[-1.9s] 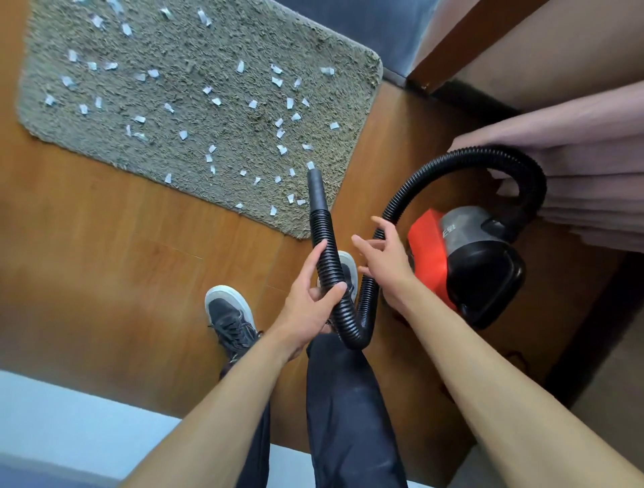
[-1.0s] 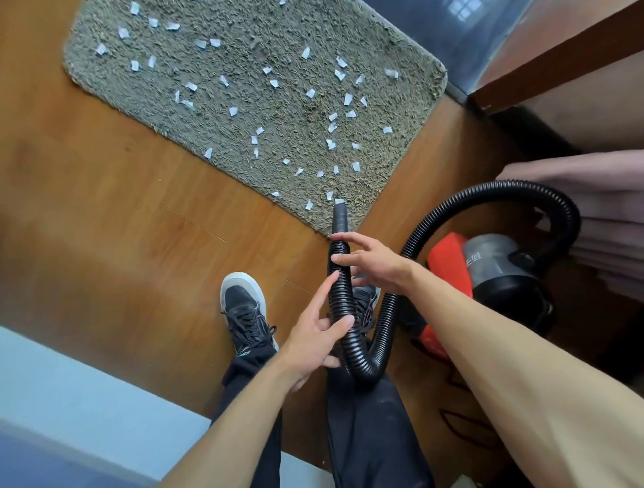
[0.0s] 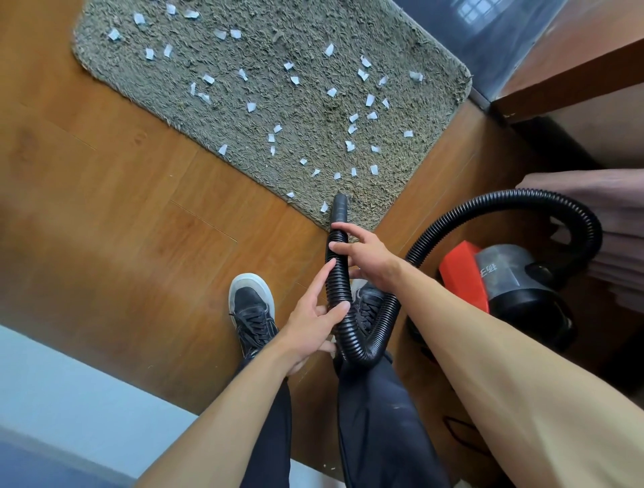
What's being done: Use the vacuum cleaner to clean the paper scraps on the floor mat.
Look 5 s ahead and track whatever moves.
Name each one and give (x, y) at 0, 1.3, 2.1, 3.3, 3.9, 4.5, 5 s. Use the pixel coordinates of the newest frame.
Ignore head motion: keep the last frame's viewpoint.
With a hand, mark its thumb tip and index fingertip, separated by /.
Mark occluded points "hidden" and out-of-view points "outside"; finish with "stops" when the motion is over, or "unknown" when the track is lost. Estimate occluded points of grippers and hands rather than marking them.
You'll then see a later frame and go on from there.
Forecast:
black ribbed vacuum hose: (362, 357) (328, 358) (328, 329) (326, 317) (340, 301) (335, 296) (319, 283)
left hand: (350, 302)/(336, 257) (303, 300)/(286, 254) (297, 258)/(284, 216) (325, 235)/(328, 193) (356, 222)/(363, 183) (348, 217)/(358, 176) (323, 204)/(330, 163)
right hand: (331, 247)/(329, 226) (284, 242)/(283, 221) (282, 206)/(281, 189) (325, 191)/(327, 180) (357, 183)/(360, 171) (345, 177)/(348, 161) (325, 162)/(330, 145)

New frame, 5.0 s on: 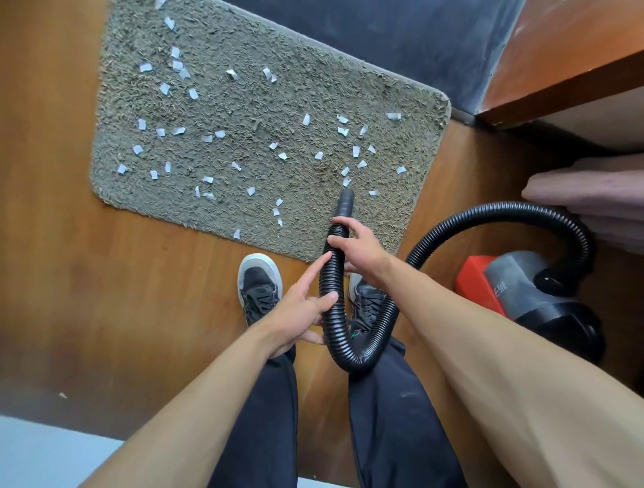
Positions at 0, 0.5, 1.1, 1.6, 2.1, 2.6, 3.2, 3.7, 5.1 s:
black ribbed vacuum hose: (354, 362) (359, 355) (332, 338) (341, 338) (342, 327) (346, 324) (348, 321) (356, 318) (362, 322)
left hand: (339, 294)/(335, 251) (356, 283)/(358, 241) (325, 271)/(326, 227) (336, 273)/(334, 229) (340, 263)/(339, 219) (343, 258)/(344, 215) (345, 255)/(344, 212) (355, 249)/(354, 206) (373, 253)/(384, 213)
right hand: (330, 240)/(330, 220) (353, 233)/(355, 213) (321, 220)/(321, 199) (332, 219)/(331, 198) (334, 211)/(335, 188) (338, 207)/(338, 185) (340, 204)/(340, 183) (348, 198)/(348, 177) (373, 207)/(380, 187)

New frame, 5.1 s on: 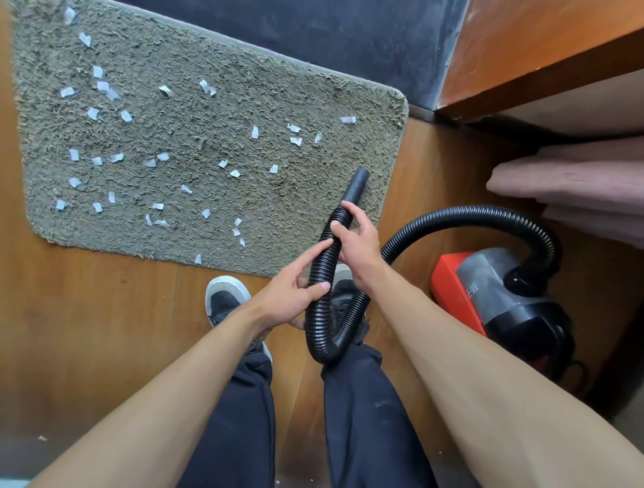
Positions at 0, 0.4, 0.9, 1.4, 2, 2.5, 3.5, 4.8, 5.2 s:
black ribbed vacuum hose: (325, 353) (322, 352) (334, 357) (323, 354) (334, 358) (323, 346) (306, 336) (312, 324) (334, 324)
left hand: (329, 282)/(336, 237) (321, 281)/(324, 234) (343, 285)/(352, 240) (322, 282)/(325, 235) (341, 283)/(347, 238) (321, 275)/(323, 227) (289, 262)/(280, 215) (304, 246)/(299, 199) (336, 236)/(339, 192)
right hand: (331, 226)/(337, 203) (321, 220)/(323, 196) (344, 228)/(348, 207) (323, 223)/(325, 198) (341, 227)/(345, 203) (319, 215)/(320, 189) (279, 205)/(277, 179) (299, 189)/(297, 163) (334, 182)/(338, 155)

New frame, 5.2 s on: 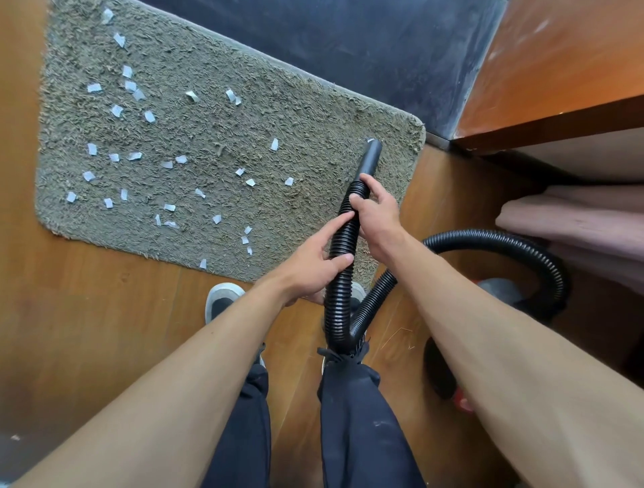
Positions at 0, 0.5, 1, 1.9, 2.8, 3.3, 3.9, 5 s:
black ribbed vacuum hose: (340, 343) (333, 341) (335, 337) (315, 375) (315, 424) (285, 449) (274, 444) (258, 448)
left hand: (351, 255)/(358, 211) (344, 257)/(350, 212) (349, 252)/(358, 208) (298, 299)/(289, 252) (279, 360)/(259, 315) (242, 384)/(226, 337) (229, 375)/(215, 331) (213, 385)/(196, 338)
right hand: (350, 201)/(357, 175) (344, 201)/(350, 176) (353, 196)/(359, 173) (286, 237)/(284, 213) (257, 296)/(251, 273) (228, 318)/(226, 295) (222, 309)/(221, 284) (196, 324)/(186, 307)

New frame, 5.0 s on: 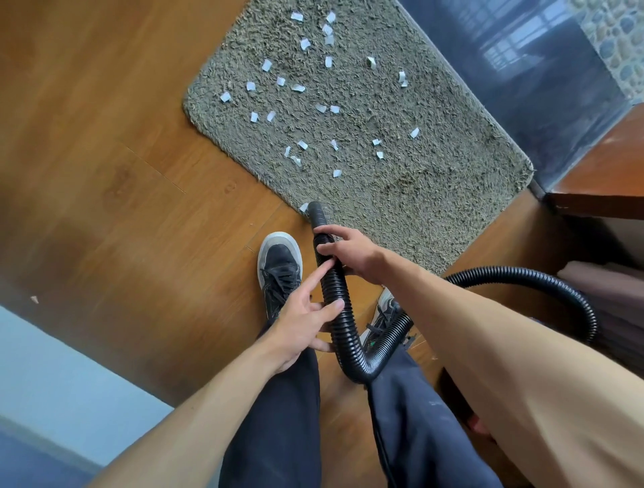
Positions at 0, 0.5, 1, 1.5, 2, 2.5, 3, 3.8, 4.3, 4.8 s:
black ribbed vacuum hose: (360, 372) (338, 364) (347, 349) (342, 315) (358, 319) (352, 312) (343, 320) (373, 307) (382, 298) (380, 281)
left hand: (345, 301)/(336, 257) (318, 293)/(309, 250) (343, 271)/(339, 229) (337, 244)/(336, 201) (370, 246)/(376, 204) (354, 237)/(357, 195) (332, 245)/(331, 203) (391, 222)/(396, 184) (407, 213)/(414, 172) (405, 178)/(408, 130)
right hand: (321, 249)/(311, 232) (301, 239)/(298, 220) (334, 218)/(334, 199) (331, 191)/(331, 171) (370, 197)/(372, 178) (349, 188)/(349, 168) (318, 192)/(318, 173) (390, 178)/(394, 159) (405, 168)/(408, 150) (401, 125)/(403, 105)

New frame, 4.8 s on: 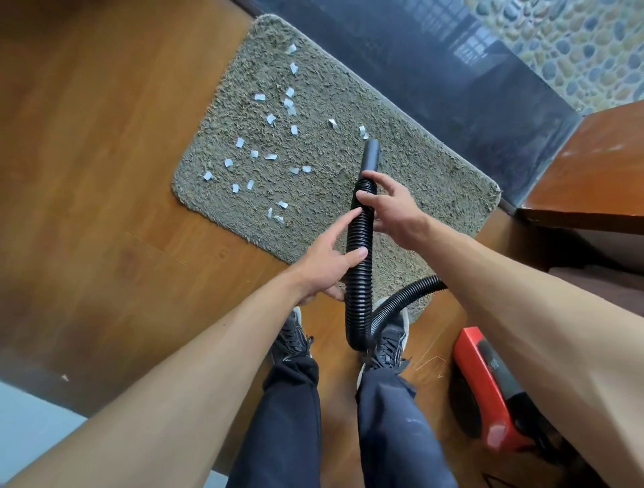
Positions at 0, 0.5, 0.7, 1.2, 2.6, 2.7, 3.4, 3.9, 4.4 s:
black ribbed vacuum hose: (359, 340) (376, 331) (379, 316) (377, 302) (336, 320) (332, 321) (311, 332) (307, 352) (293, 366)
left hand: (366, 251)/(363, 207) (383, 240)/(377, 196) (384, 228)/(379, 189) (382, 217)/(376, 179) (324, 252)/(312, 210) (318, 256)/(307, 214) (292, 263)/(280, 224) (291, 290)/(279, 249) (275, 302)/(268, 261)
right hand: (359, 196)/(360, 175) (370, 188)/(365, 171) (372, 180)/(367, 164) (370, 174)/(364, 158) (309, 204)/(307, 188) (303, 207)/(302, 191) (278, 216)/(278, 200) (277, 242)/(275, 227) (269, 252)/(268, 240)

